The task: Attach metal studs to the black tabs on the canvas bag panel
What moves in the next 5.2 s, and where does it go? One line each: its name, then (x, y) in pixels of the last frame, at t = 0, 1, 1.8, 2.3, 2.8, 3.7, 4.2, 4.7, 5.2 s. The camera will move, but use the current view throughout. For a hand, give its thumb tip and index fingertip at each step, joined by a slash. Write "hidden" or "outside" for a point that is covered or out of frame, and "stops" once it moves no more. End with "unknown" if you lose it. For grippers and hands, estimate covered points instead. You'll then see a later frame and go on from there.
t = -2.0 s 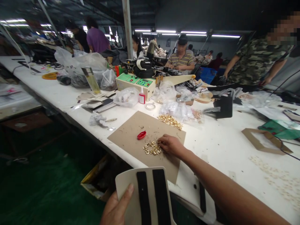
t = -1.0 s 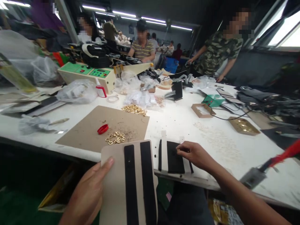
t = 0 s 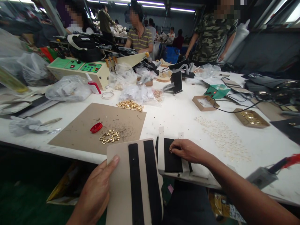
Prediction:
beige canvas panel with black stripes: (135, 183) (135, 182) (135, 182) (136, 181) (134, 189) (174, 193) (154, 178) (157, 179) (158, 180)
left hand: (121, 157)/(121, 151) (121, 157)/(122, 151) (122, 157)/(123, 151) (123, 157)/(124, 150) (122, 158)/(123, 151) (174, 165)/(176, 162) (146, 161)/(143, 157) (150, 160)/(148, 155) (150, 160)/(148, 156)
right hand: (174, 150)/(171, 153) (175, 155)/(171, 154) (173, 153)/(170, 155) (173, 153)/(169, 151) (174, 153)/(172, 147) (180, 166)/(179, 166) (178, 153)/(173, 150) (174, 153)/(171, 151) (174, 151)/(172, 152)

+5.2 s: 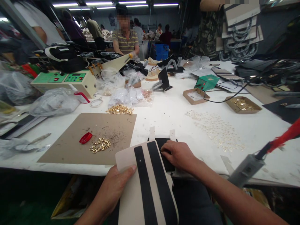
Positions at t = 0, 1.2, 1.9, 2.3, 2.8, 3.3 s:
beige canvas panel with black stripes: (147, 185) (168, 185) (164, 179) (165, 179) (165, 178) (165, 176)
left hand: (137, 166)/(137, 161) (163, 164)/(164, 162) (161, 151)/(159, 151) (160, 150)/(157, 151) (159, 150)/(157, 149) (159, 150)/(159, 137)
right hand: (164, 152)/(163, 153) (170, 161)/(171, 163) (167, 151)/(169, 154) (168, 151)/(169, 155) (168, 151)/(170, 153) (168, 150)/(169, 151)

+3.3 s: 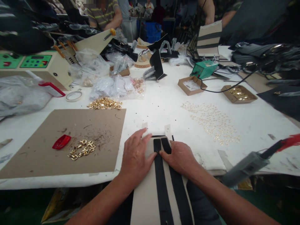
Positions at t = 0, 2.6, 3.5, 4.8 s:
beige canvas panel with black stripes: (161, 182) (158, 189) (159, 188) (160, 187)
grey electric screwdriver: (245, 169) (245, 169) (245, 169) (240, 152)
left hand: (153, 152)/(152, 138) (156, 155)/(156, 151) (157, 156)/(156, 149) (158, 157)/(157, 150)

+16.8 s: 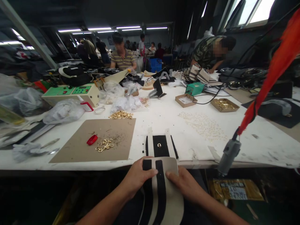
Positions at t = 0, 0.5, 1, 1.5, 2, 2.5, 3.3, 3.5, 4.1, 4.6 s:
beige canvas panel with black stripes: (161, 191) (166, 179) (153, 177) (151, 177) (160, 171) (163, 174) (165, 168) (165, 167) (165, 166) (165, 155)
small round gold stud: hidden (171, 196) (170, 196) (168, 195) (166, 195) (169, 189) (172, 180) (172, 179) (171, 180) hidden
left hand: (159, 170)/(156, 161) (157, 148)/(155, 144) (154, 160)/(156, 158) (154, 160)/(156, 158) (155, 146)/(151, 143) (156, 152)/(149, 138) (156, 143)/(156, 143) (156, 142)/(157, 142) (155, 143)/(155, 137) (158, 143)/(159, 141)
right hand: (166, 171)/(161, 172) (164, 150)/(164, 146) (161, 145)/(158, 145) (160, 145)/(158, 146) (164, 145)/(162, 142) (164, 155)/(163, 154) (163, 142)/(164, 145) (162, 143)/(164, 145) (163, 143)/(165, 145) (161, 141)/(162, 140)

